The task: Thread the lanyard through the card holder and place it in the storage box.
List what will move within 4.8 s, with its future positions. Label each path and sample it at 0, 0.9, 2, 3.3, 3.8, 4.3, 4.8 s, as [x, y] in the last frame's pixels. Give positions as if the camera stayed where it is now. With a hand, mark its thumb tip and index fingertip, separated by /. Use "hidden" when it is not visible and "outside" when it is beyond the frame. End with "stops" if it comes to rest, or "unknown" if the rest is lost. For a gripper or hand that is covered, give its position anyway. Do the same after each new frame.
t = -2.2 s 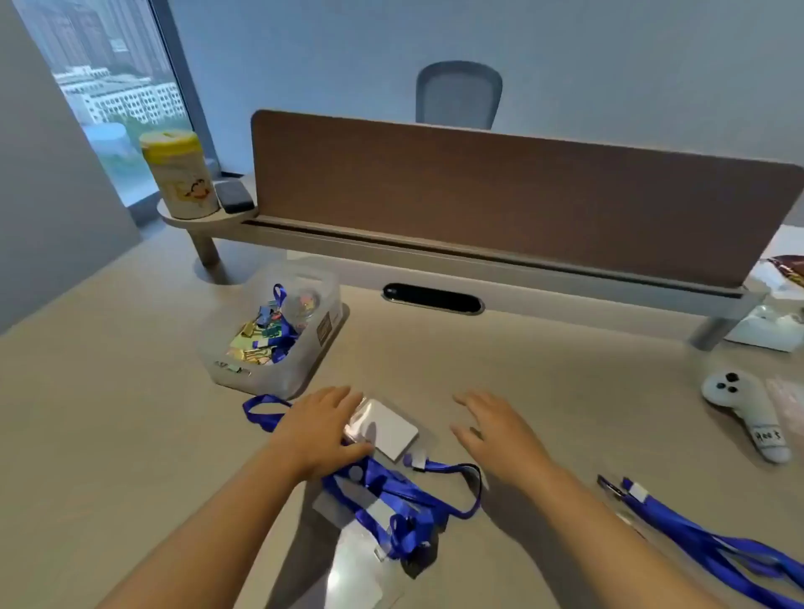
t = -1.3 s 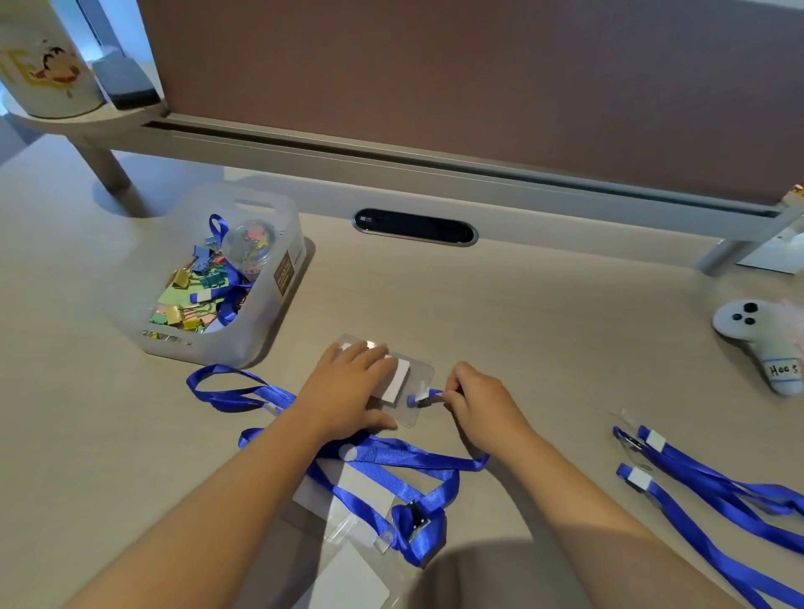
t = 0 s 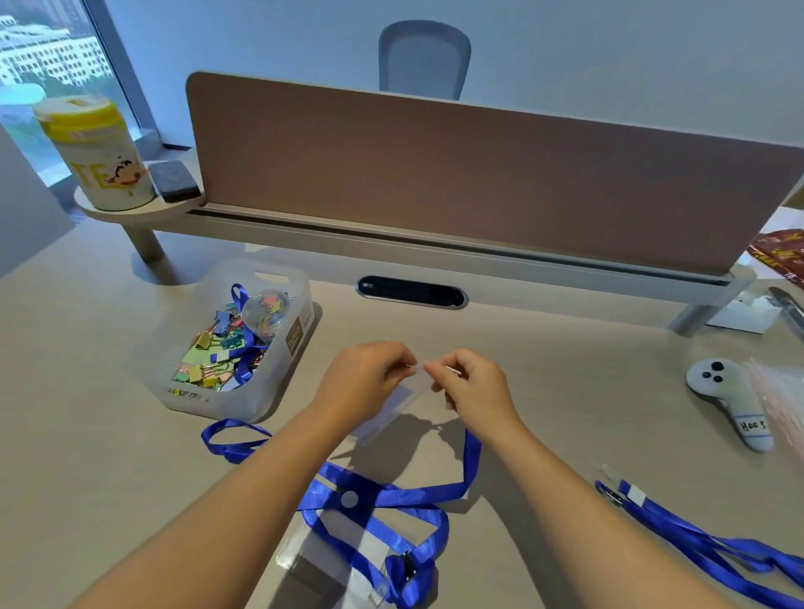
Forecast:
clear card holder with white card: [383, 409] [379, 410] [393, 366] [361, 438] [345, 452] [242, 369] [146, 351]
blue lanyard: [467, 471] [452, 443] [408, 396] [415, 436] [417, 443] [346, 378] [251, 346]
left hand: [414, 358]/[414, 350] [413, 338]/[413, 345] [426, 342]/[418, 287] [387, 452]/[367, 374] [376, 469]/[355, 387] [280, 383]/[252, 302] [197, 348]/[171, 277]
right hand: [421, 360]/[431, 376] [418, 348]/[417, 353] [426, 301]/[416, 302] [407, 434]/[403, 419] [396, 451]/[403, 438] [303, 335]/[310, 307] [238, 308]/[244, 289]

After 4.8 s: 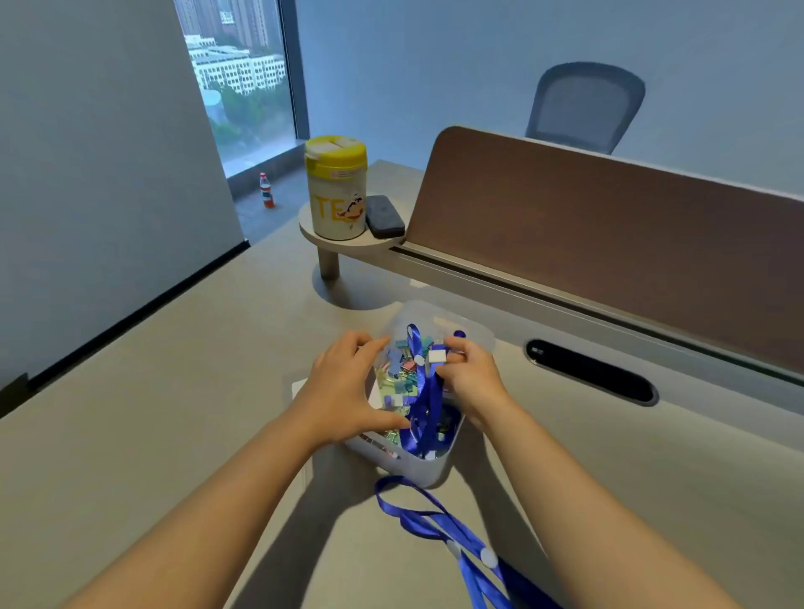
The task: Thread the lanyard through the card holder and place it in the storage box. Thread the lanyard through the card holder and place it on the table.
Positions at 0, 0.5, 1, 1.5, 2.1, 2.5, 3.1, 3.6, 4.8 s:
clear card holder with white card: [364, 402] [511, 463] outside outside outside outside outside outside outside
blue lanyard: [430, 402] [417, 384] stops
left hand: [413, 412]/[393, 327] [564, 505]/[536, 382] outside outside outside outside outside outside outside
right hand: [436, 366]/[438, 343] [581, 433]/[568, 416] outside outside outside outside outside outside outside

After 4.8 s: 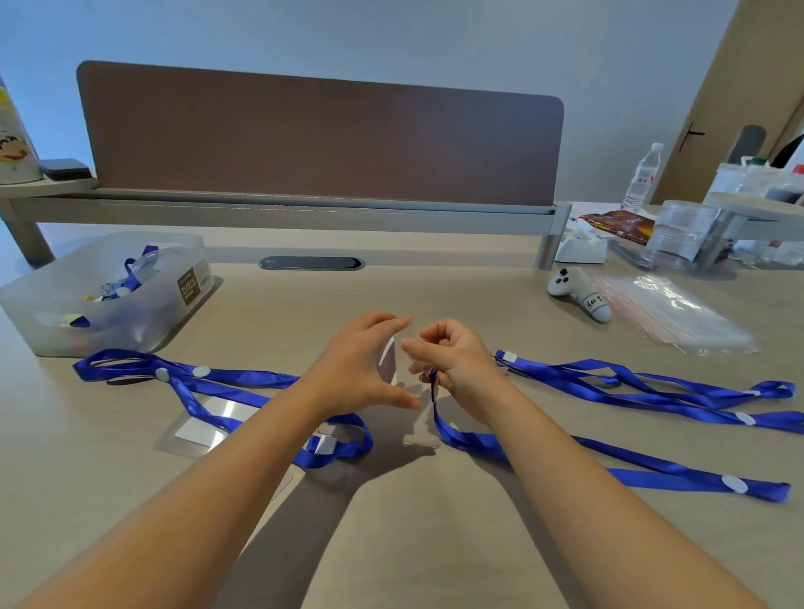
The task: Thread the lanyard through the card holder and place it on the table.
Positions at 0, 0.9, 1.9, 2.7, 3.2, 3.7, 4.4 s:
clear card holder with white card: [387, 362] [362, 371] [340, 369] [318, 334] [305, 324] [285, 314] [246, 293]
blue lanyard: [603, 458] [587, 454] [571, 442] [469, 401] [363, 305] [434, 334] [410, 290]
left hand: [423, 397]/[414, 310] [399, 399]/[404, 320] [384, 340]/[373, 331] [344, 360]/[340, 276] [318, 344]/[321, 278] [288, 329]/[297, 303] [304, 345]/[274, 303]
right hand: [397, 340]/[412, 336] [386, 358]/[392, 363] [382, 348]/[376, 352] [361, 325]/[359, 318] [381, 303]/[370, 301] [357, 303]/[346, 307] [336, 324]/[342, 300]

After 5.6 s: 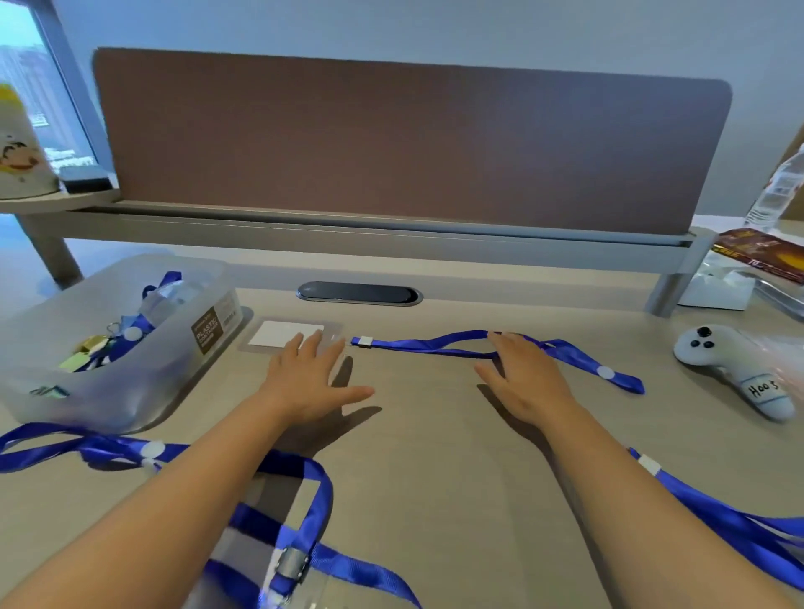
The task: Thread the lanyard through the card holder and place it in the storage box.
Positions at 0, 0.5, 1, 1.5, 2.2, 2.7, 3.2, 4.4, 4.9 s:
clear card holder with white card: outside outside outside [220, 569] [215, 550] [201, 521] [140, 572] [162, 526] [167, 520]
blue lanyard: [301, 471] [263, 427] [297, 423] [302, 424] [306, 437] [340, 438] [320, 468] [323, 479] [309, 471]
left hand: [371, 386]/[345, 328] [220, 601]/[223, 481] outside/[234, 507] outside/[223, 541] outside/[194, 488] outside/[195, 449] outside/[156, 476] [164, 553]/[174, 486] [162, 525]/[179, 492]
right hand: [474, 359]/[487, 331] [280, 513]/[313, 476] [292, 526]/[314, 473] [289, 576]/[292, 528] [269, 545]/[263, 522] [241, 502]/[250, 439] [170, 574]/[172, 471] [187, 542]/[179, 538] [169, 524]/[177, 519]

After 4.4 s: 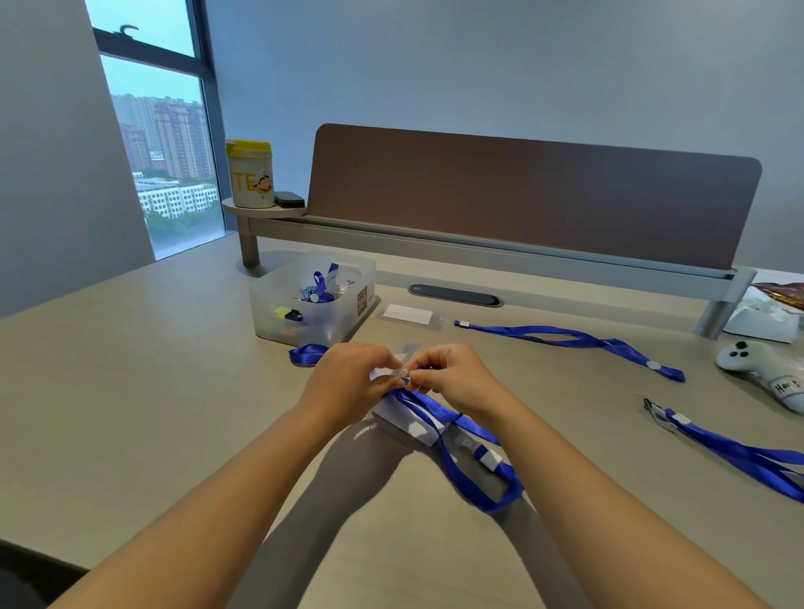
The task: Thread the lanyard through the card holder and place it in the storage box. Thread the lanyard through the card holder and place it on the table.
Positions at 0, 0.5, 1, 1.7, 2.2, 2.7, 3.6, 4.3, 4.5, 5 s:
clear card holder with white card: [383, 374] [384, 373] [390, 371] [382, 378] [386, 385] [342, 379] [294, 314] [269, 284] [275, 288] [379, 324]
blue lanyard: [433, 408] [425, 401] [435, 400] [449, 399] [456, 399] [410, 382] [364, 296] [329, 299] [327, 298] [306, 293]
left hand: [405, 369]/[400, 348] [404, 358]/[399, 353] [416, 387]/[416, 346] [414, 411]/[414, 327] [413, 406]/[399, 336] [369, 393]/[349, 332] [329, 327]/[304, 274] [297, 292]/[274, 248] [305, 297]/[281, 252] [411, 347]/[388, 277]
right hand: [409, 372]/[399, 375] [402, 362]/[397, 367] [419, 355]/[404, 362] [421, 363]/[417, 372] [468, 348]/[449, 338] [388, 359]/[386, 358] [354, 264]/[360, 253] [324, 266]/[329, 259] [317, 273]/[325, 274] [427, 299]/[427, 296]

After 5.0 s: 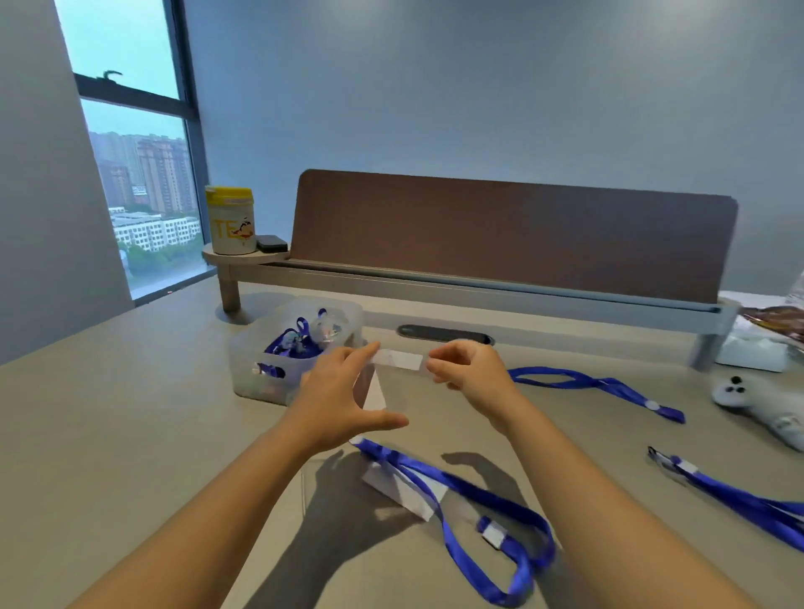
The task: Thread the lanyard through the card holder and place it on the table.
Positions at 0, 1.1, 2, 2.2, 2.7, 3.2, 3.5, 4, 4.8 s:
clear card holder with white card: [373, 392] [592, 478] [567, 462] [577, 452] [589, 438] [594, 438] [576, 437] [562, 439] [529, 437]
blue lanyard: [735, 500] outside outside outside [763, 576] [767, 591] [773, 603] [763, 607] [721, 583]
left hand: [409, 414]/[381, 335] [623, 512]/[599, 436] [602, 494]/[581, 419] [617, 485]/[590, 402] [646, 486]/[601, 387] [648, 495]/[616, 387] [616, 482]/[599, 385] [598, 482]/[586, 389] [568, 424]/[545, 405]
right hand: [424, 359]/[423, 353] [665, 467]/[633, 447] [621, 447]/[620, 436] [616, 433]/[629, 426] [615, 422]/[616, 427] [617, 422]/[618, 428] [611, 422]/[606, 426] [578, 431]/[589, 431] [569, 436]/[556, 421]

